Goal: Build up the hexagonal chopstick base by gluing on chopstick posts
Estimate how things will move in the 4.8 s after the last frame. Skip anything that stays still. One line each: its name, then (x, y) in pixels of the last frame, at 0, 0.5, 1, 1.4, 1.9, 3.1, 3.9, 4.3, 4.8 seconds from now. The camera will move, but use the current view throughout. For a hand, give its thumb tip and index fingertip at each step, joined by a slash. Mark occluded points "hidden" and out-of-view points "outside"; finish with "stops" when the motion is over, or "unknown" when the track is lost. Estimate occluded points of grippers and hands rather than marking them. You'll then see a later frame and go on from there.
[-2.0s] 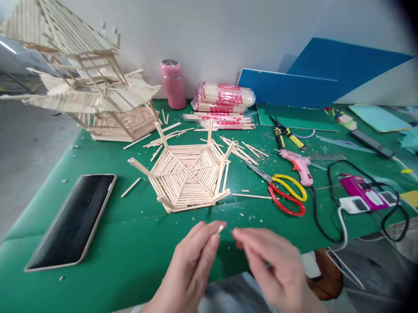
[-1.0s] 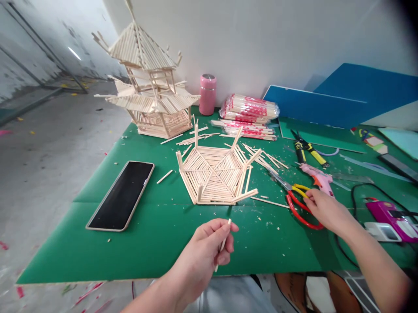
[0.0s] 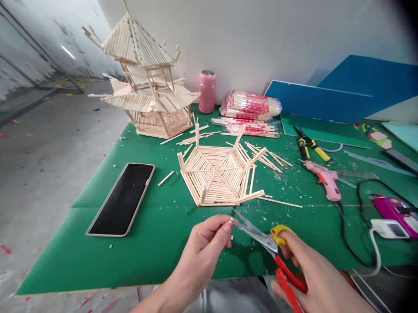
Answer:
scissors with red and yellow handles: (273, 246) (264, 245) (261, 244) (263, 253) (263, 255) (263, 254) (271, 248) (268, 253) (267, 254)
short wooden chopstick piece: (230, 223) (231, 225) (231, 224) (232, 231) (233, 231) (237, 231) stops
left hand: (235, 222)/(239, 227) (232, 229)/(237, 236) (230, 229)/(236, 239) (230, 240)/(236, 255) (229, 240)/(229, 261) (229, 239)/(233, 255) (238, 229)/(241, 239) (235, 233)/(242, 237) (231, 238)/(241, 244)
right hand: (278, 279)/(276, 246) (269, 276)/(267, 246) (265, 273)/(265, 250) (264, 278)/(262, 254) (271, 280)/(265, 261) (263, 275)/(261, 249) (266, 266)/(269, 253) (267, 273)/(264, 250) (265, 272)/(263, 250)

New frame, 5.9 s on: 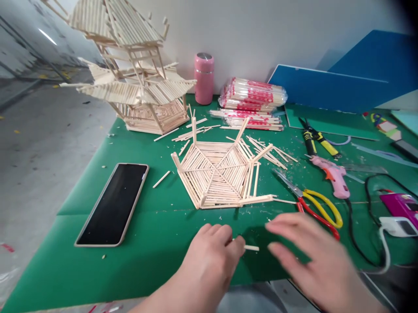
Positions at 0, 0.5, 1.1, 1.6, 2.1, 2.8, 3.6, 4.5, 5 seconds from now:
short wooden chopstick piece: (244, 247) (234, 246) (224, 215) (219, 197) (217, 199) (218, 200) (219, 198) (223, 201) (222, 202)
left hand: (233, 251)/(235, 263) (223, 246)/(229, 257) (203, 210)/(203, 193) (205, 206)/(209, 202) (204, 206)/(208, 200) (205, 206)/(209, 203) stops
right hand: (280, 244)/(270, 228) (249, 245)/(239, 239) (239, 170)/(239, 179) (228, 195)/(230, 202) (229, 195)/(234, 204) (229, 197)/(231, 204) (225, 194)/(223, 201) (248, 203)/(242, 198) (245, 200)/(240, 200)

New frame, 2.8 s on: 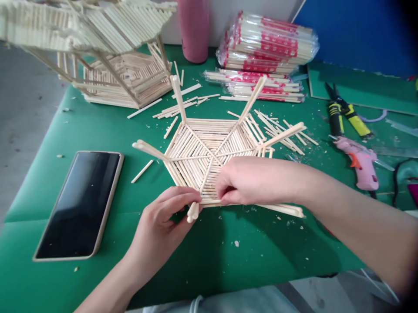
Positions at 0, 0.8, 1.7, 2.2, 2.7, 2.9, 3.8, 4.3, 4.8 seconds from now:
right hand: (231, 199)/(234, 208) (226, 197)/(223, 205) (255, 204)/(248, 197) (251, 200)/(244, 200) stops

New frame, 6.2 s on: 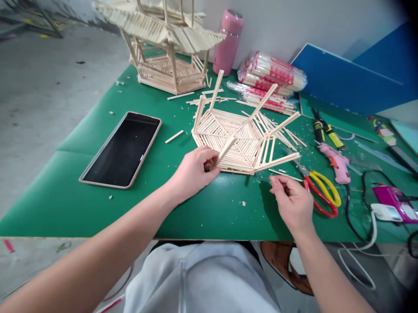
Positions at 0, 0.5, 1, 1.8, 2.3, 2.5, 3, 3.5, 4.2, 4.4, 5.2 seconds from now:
short wooden chopstick piece: (236, 168) (232, 170) (231, 168) (236, 167) (240, 166) (243, 161) (251, 128) (253, 110) (246, 106) (243, 105) (218, 98)
hexagonal chopstick base with posts: (231, 137) (231, 137) (231, 137) (231, 137) (231, 137) (232, 136) (233, 125) (228, 117) (227, 116) (226, 115) (216, 111)
left hand: (217, 169)/(219, 170) (215, 168)/(217, 173) (214, 168)/(218, 172) (216, 166)/(220, 169) (224, 163)/(226, 166) (226, 157)/(225, 162) (231, 121)/(225, 121) (237, 96)/(226, 100) (239, 94)/(223, 96) (233, 91)/(222, 93) (201, 94)/(200, 93)
right hand: (273, 182)/(270, 182) (271, 176)/(274, 167) (261, 179)/(261, 173) (257, 176)/(254, 172) (261, 173)/(256, 173) (263, 168)/(259, 165) (276, 143)/(268, 139) (278, 141)/(272, 129) (283, 141)/(274, 146) (282, 128)/(269, 137) (278, 117)/(267, 128)

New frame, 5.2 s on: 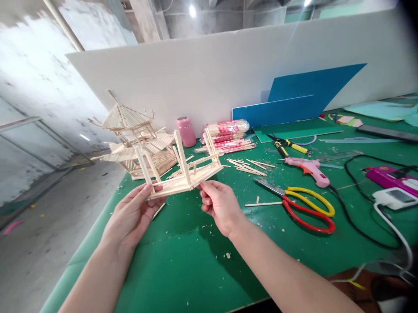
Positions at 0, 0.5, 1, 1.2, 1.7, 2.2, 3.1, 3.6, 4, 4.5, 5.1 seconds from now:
short wooden chopstick piece: (170, 181) (166, 184) (168, 185) (179, 186) (199, 190) (205, 191) (192, 198) (191, 200) (210, 221) (202, 227) (199, 221)
hexagonal chopstick base with posts: (184, 181) (182, 180) (184, 180) (190, 181) (202, 182) (205, 182) (203, 181) (203, 182) (205, 190) (205, 194) (205, 194)
left hand: (156, 186)/(157, 185) (151, 191)/(153, 188) (152, 190)/(154, 188) (160, 188)/(162, 187) (184, 197)/(184, 194) (192, 197)/(193, 195) (192, 198)/(194, 195) (192, 201)/(195, 199) (196, 220)/(197, 213) (193, 228)/(197, 223) (194, 224)/(198, 227)
right hand: (200, 181)/(201, 189) (194, 183)/(195, 190) (196, 183)/(197, 191) (206, 185)/(209, 194) (224, 190)/(226, 197) (220, 209)/(219, 207) (195, 197)/(195, 196) (196, 200)/(193, 197) (221, 246)/(209, 238) (213, 233)/(201, 223) (208, 225)/(201, 225)

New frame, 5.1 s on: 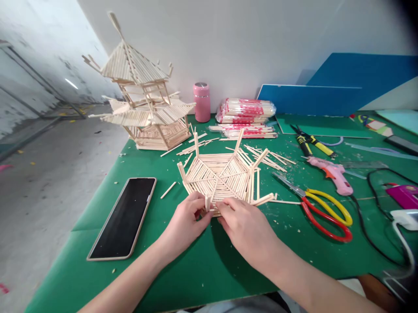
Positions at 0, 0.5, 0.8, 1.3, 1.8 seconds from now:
short wooden chopstick piece: (217, 210) (228, 207) stops
right hand: (226, 215)/(218, 213) (228, 226)/(221, 221) (231, 204)/(224, 210) (229, 202)/(223, 206) (228, 204)/(222, 205)

